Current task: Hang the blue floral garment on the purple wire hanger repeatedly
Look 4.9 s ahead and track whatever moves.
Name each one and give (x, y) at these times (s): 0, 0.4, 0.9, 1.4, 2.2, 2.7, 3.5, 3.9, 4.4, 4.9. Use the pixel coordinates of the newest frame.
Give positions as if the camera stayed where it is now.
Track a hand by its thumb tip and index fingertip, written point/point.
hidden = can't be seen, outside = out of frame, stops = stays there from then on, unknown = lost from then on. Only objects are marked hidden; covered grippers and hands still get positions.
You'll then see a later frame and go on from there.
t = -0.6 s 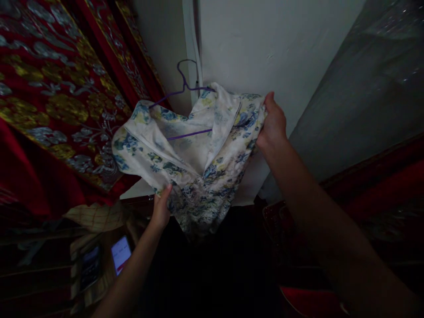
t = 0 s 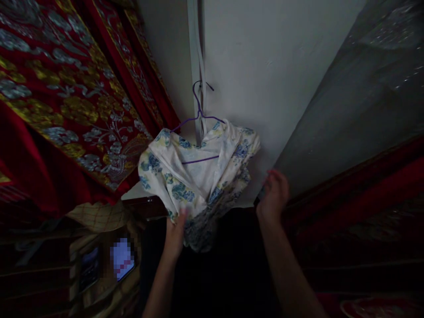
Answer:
blue floral garment: (199, 177) (187, 178) (189, 171) (205, 163) (204, 175) (185, 168) (220, 188) (223, 198) (210, 199) (206, 201)
left hand: (183, 205)/(183, 201) (203, 215)/(197, 202) (197, 212)/(195, 203) (206, 219)/(208, 219) (200, 177)/(200, 160) unknown
right hand: (266, 168)/(250, 168) (211, 199)/(209, 208) (213, 208)/(214, 217) (201, 219)/(204, 230) (205, 151)/(204, 162) (201, 179)/(204, 188) (234, 193)/(224, 205) (214, 221)/(211, 206) (216, 159)/(214, 147) unknown

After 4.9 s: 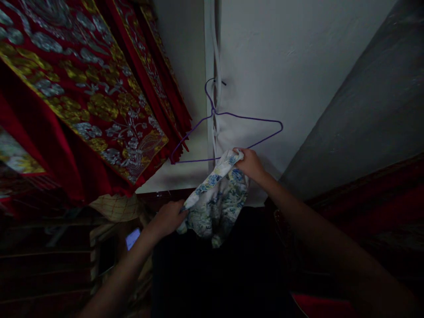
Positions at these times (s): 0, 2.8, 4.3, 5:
blue floral garment: (217, 199) (220, 172) (218, 177) (210, 178)
purple wire hanger: (219, 133) (213, 126) (239, 137) (224, 131)
left hand: (187, 210)/(190, 209) (175, 133)/(170, 129) (174, 178)/(190, 185) (198, 199)/(193, 189)

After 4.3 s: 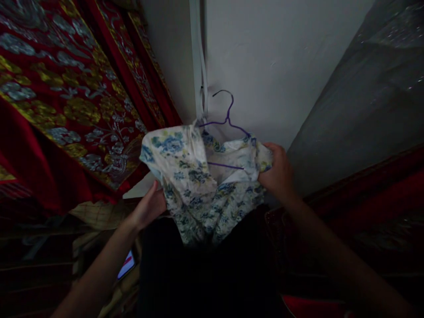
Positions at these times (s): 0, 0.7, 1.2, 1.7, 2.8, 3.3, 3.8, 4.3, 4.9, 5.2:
blue floral garment: (205, 181) (198, 182) (200, 180) (200, 180) (214, 168) (210, 175) (211, 176) (199, 176) (224, 190) (210, 223)
purple wire hanger: (224, 141) (208, 137) (211, 134) (211, 134) (211, 134) (211, 134) (211, 134) (207, 136) (203, 136) (203, 136)
left hand: (160, 183)/(177, 189) (185, 204)/(182, 194) (190, 215)/(194, 209) unknown
right hand: (251, 165)/(260, 145) (247, 181)/(252, 169) (212, 203)/(206, 216) (212, 204)/(212, 214) (209, 194)/(209, 205) (214, 139)/(213, 151) (216, 152)/(215, 164) (215, 202)/(216, 214) (209, 215)/(211, 226) (221, 197)/(207, 204)

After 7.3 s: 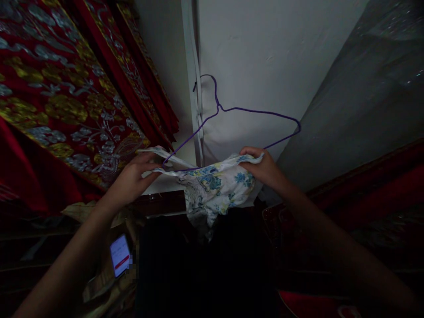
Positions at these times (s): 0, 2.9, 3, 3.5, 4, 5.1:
blue floral garment: (213, 190) (222, 170) (219, 180) (172, 230) (182, 186) (190, 171)
purple wire hanger: (222, 131) (225, 114) (212, 124) (159, 207) (170, 132) (192, 133)
left hand: (162, 173)/(166, 172) (180, 132)/(182, 122) (181, 129)/(193, 132) (150, 206)/(145, 222) (145, 144)/(147, 128) (169, 167)/(164, 171)
right hand: (239, 162)/(242, 163) (300, 145)/(288, 152) (296, 169)/(279, 172) (222, 186)/(219, 174) (229, 117)/(232, 126) (253, 154)/(250, 155)

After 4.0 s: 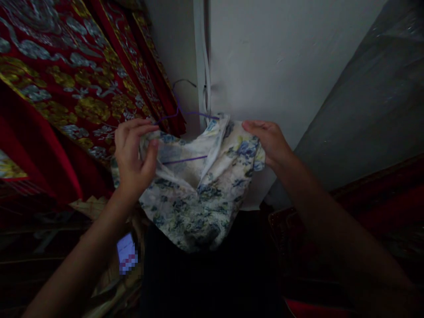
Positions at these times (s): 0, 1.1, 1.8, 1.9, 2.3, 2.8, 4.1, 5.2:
blue floral garment: (192, 185) (199, 171) (190, 171) (191, 172) (213, 173) (211, 171) (210, 170) (201, 169)
purple wire hanger: (182, 133) (203, 135) (202, 137) (203, 137) (203, 135) (203, 135) (203, 135) (200, 136)
left hand: (159, 144)/(162, 129) (180, 166)/(173, 171) (187, 195)/(189, 199) (191, 196)/(194, 199) (211, 209)/(212, 198) (211, 205)/(214, 206) (204, 155)/(208, 141) (137, 164)/(142, 165)
right hand: (240, 120)/(242, 128) (262, 156)/(259, 157) (204, 199)/(204, 208) (209, 200)/(209, 209) (211, 207)/(216, 219) (209, 201)/(212, 214) (217, 144)/(217, 156) (206, 197)/(206, 210)

